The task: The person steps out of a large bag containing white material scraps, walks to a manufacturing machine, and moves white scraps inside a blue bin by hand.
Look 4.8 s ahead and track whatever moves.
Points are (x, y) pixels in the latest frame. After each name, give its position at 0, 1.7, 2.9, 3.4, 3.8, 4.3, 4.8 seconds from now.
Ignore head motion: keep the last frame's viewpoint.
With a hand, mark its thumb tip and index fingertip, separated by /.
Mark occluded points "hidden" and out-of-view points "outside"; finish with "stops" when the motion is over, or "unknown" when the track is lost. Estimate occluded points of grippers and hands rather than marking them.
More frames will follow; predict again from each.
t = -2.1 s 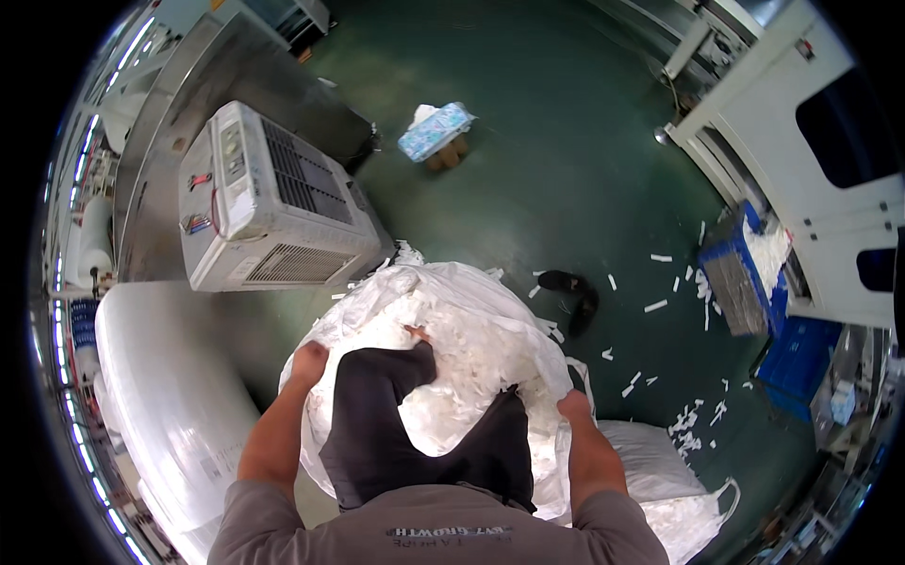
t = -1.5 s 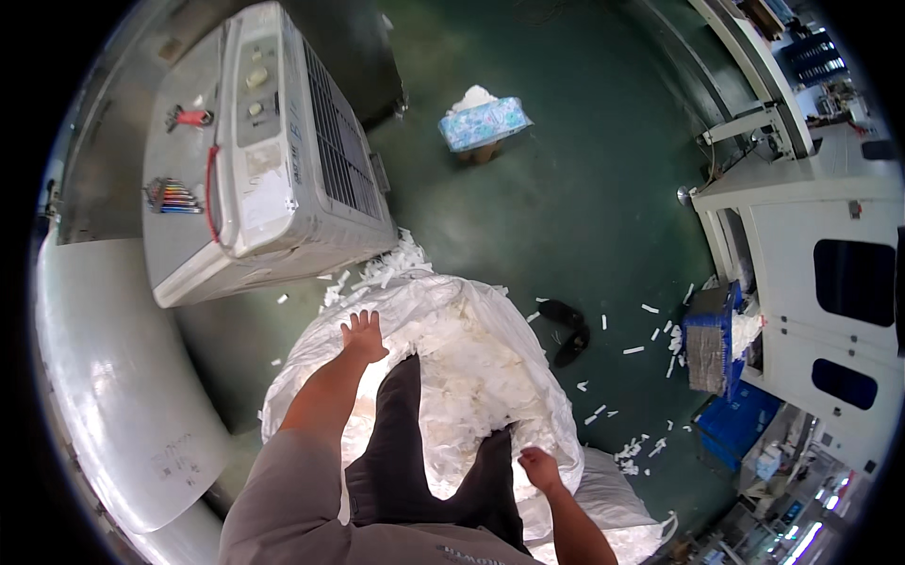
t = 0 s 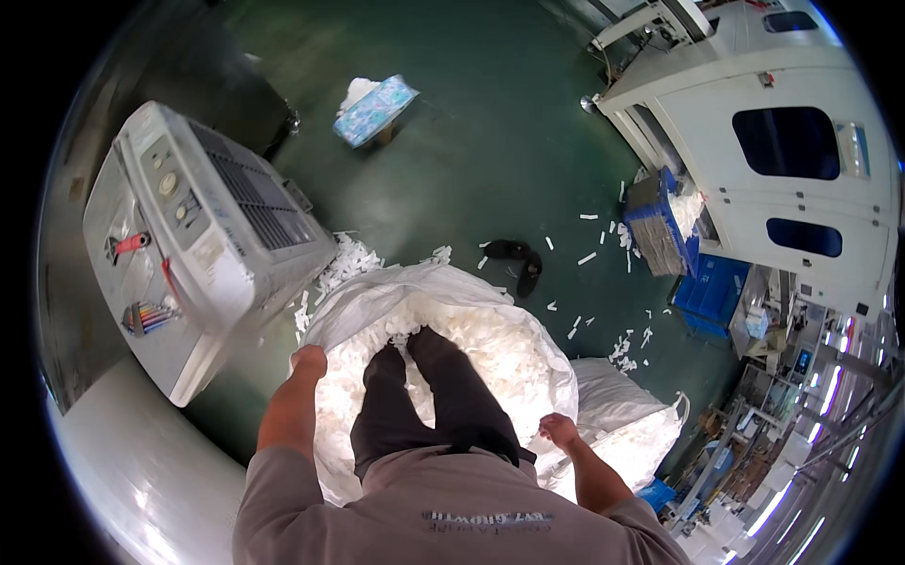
large white bulk bag of scraps: (452, 374) (451, 407) (439, 403) (438, 390) (444, 394) (444, 385) (445, 366)
left hand: (318, 357)/(317, 352) (295, 353)/(289, 337) (312, 388)/(315, 378) (289, 397)/(287, 388) (354, 438)/(341, 423) (349, 433)/(351, 425) (338, 414)/(334, 407)
right hand: (543, 420)/(541, 421) (394, 503)/(395, 499) (351, 515)/(348, 512) (364, 516)/(362, 513) (379, 523)/(379, 521) (386, 529)/(386, 527) (404, 538)/(403, 536)

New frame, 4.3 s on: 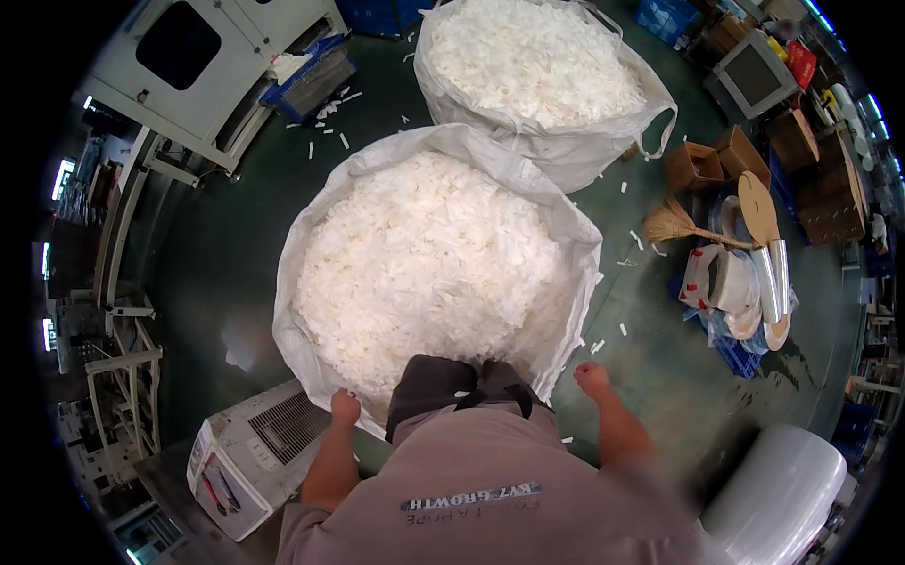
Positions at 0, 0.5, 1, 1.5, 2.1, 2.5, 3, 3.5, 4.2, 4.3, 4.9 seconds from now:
left hand: (350, 396)/(348, 391) (371, 399)/(370, 400) (383, 368)/(377, 370) (416, 364)/(419, 373) (399, 321)/(400, 324) (367, 290)/(368, 295) (379, 285)/(380, 292) (366, 279)/(370, 285) (351, 292)/(356, 295) (346, 291)/(350, 294) (320, 274)/(325, 281)
right hand: (575, 372)/(577, 369) (568, 355)/(572, 354) (595, 295)/(596, 293) (611, 272)/(615, 272) (587, 239)/(589, 240) (572, 223)/(573, 224) (548, 189)/(549, 189) (510, 142)/(512, 143) (463, 111)/(466, 114) (465, 116)/(468, 119) (454, 122)/(459, 124)

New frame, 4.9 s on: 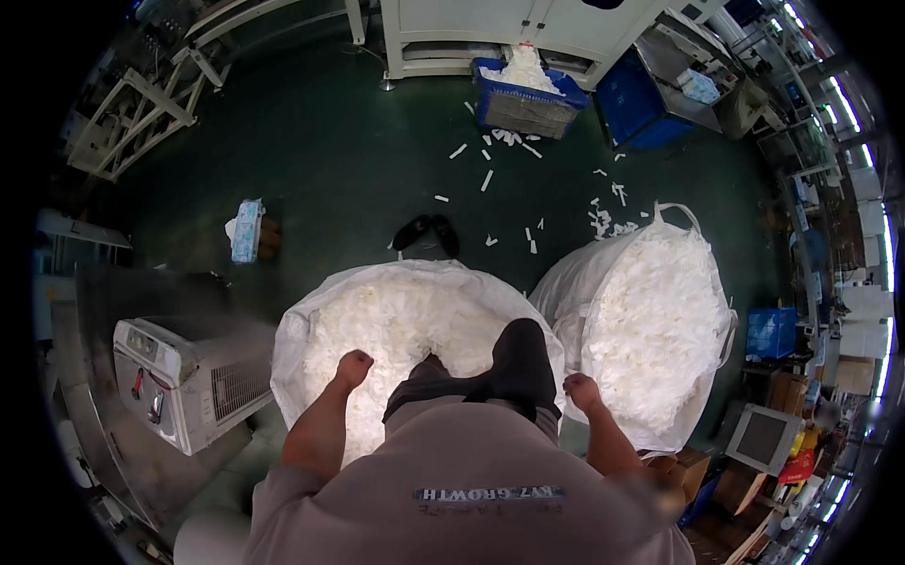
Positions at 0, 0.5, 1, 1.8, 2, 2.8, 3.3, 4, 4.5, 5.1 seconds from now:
left hand: (371, 359)/(369, 361) (367, 371)/(358, 374) (352, 336)/(349, 338) (355, 272)/(351, 275) (361, 271)/(358, 273) (339, 292)/(337, 294) (309, 308)/(305, 310) (281, 279)/(282, 276) (318, 273)/(317, 269) (301, 308)/(298, 310)
right hand: (565, 383)/(566, 383) (554, 383)/(555, 384) (552, 299)/(552, 299) (552, 311)/(551, 311) (543, 336)/(543, 338) (523, 357)/(523, 358) (512, 400)/(511, 400) (396, 447)/(395, 446) (359, 451)/(359, 451) (366, 490)/(367, 490)

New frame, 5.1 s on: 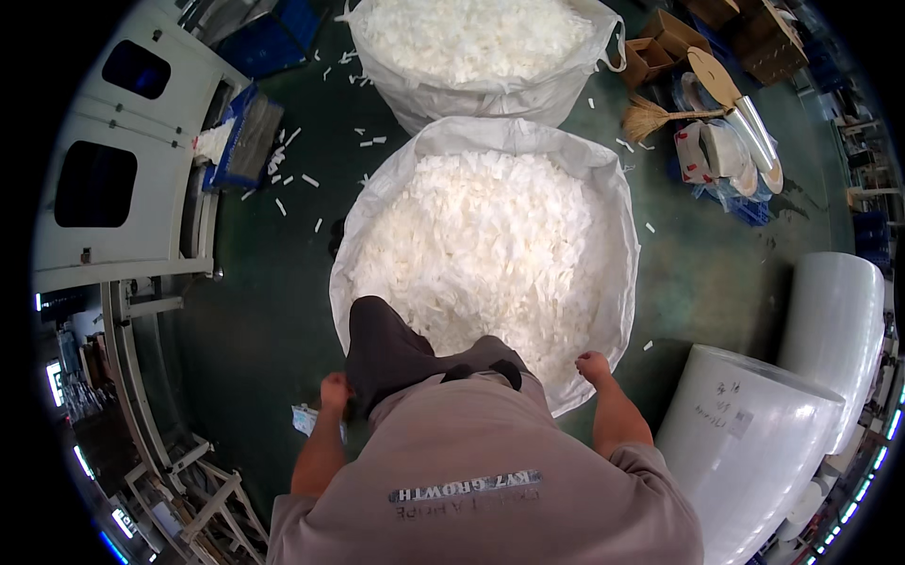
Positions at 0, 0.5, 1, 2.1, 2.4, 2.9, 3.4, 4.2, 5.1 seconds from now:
left hand: (346, 375)/(349, 380) (348, 339)/(346, 344) (364, 281)/(366, 285) (381, 232)/(382, 237) (392, 170)/(391, 175) (379, 187)/(378, 194) (385, 167)/(387, 172) (392, 165)/(393, 172) (419, 63)/(415, 70)
right hand: (578, 362)/(579, 361) (552, 305)/(555, 302) (590, 283)/(595, 282) (589, 224)/(591, 227) (600, 179)/(601, 180) (594, 179)/(597, 183) (602, 156)/(604, 157) (597, 124)/(595, 122) (548, 39)/(548, 43)

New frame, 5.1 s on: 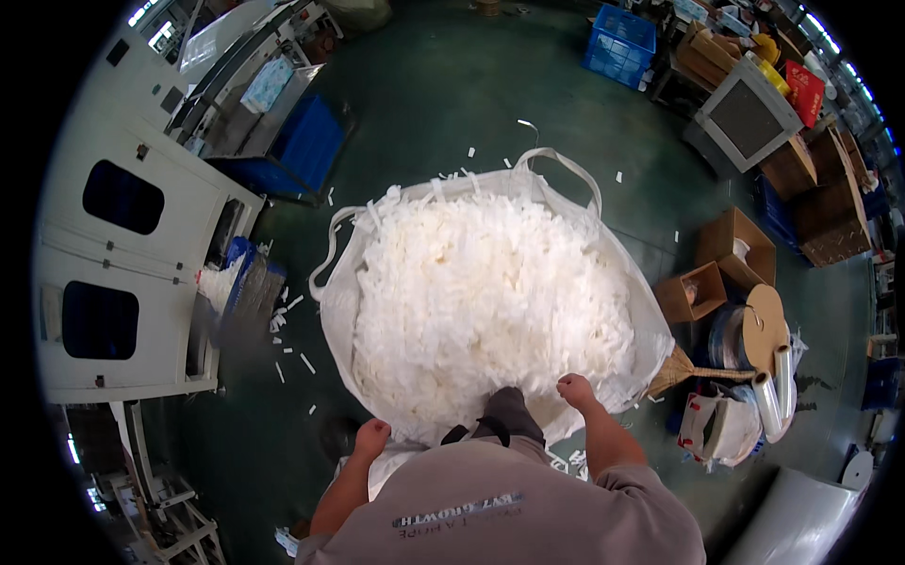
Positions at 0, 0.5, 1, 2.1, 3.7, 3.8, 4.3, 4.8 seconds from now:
left hand: (389, 427)/(386, 428) (360, 409)/(359, 414) (383, 434)/(376, 436) (366, 413)/(364, 410) (362, 317)/(353, 318) (362, 325)/(361, 332) (345, 323)/(340, 322) (349, 328)/(342, 329)
right hand: (559, 386)/(560, 383) (593, 377)/(593, 379) (553, 297)/(552, 295) (549, 385)/(556, 382) (504, 191)/(497, 175) (513, 196)/(511, 194) (532, 192)/(535, 194) (532, 197)/(536, 200)

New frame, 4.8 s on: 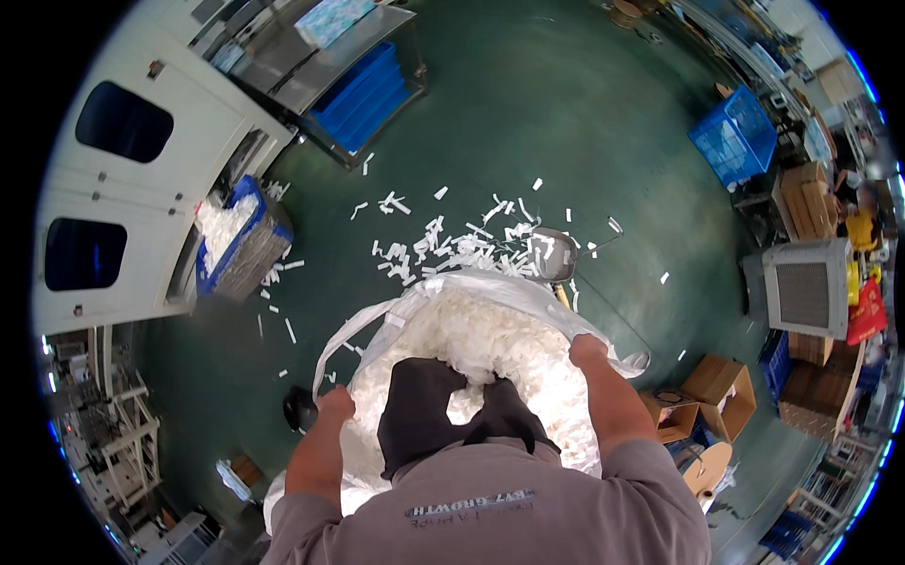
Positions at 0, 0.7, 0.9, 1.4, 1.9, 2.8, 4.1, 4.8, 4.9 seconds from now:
large white bulk bag of scraps: (474, 381) (467, 378) (471, 372) (481, 347) (470, 355) (472, 371) (479, 379) (483, 364) (488, 372)
left hand: (349, 402)/(340, 394) (348, 397)/(334, 386) (348, 395)/(334, 385) (327, 383)/(322, 380) (319, 364)/(319, 361) (487, 456)/(482, 462) (593, 472)/(592, 477) (613, 458)/(625, 472) (614, 471)/(619, 476)
right hand: (578, 348)/(580, 347) (584, 339)/(585, 336) (582, 338)/(584, 334) (598, 317)/(597, 315) (610, 291)/(609, 290) (615, 274)/(615, 270) (643, 286)/(639, 270) (647, 282)/(642, 269) (652, 282)/(648, 271)

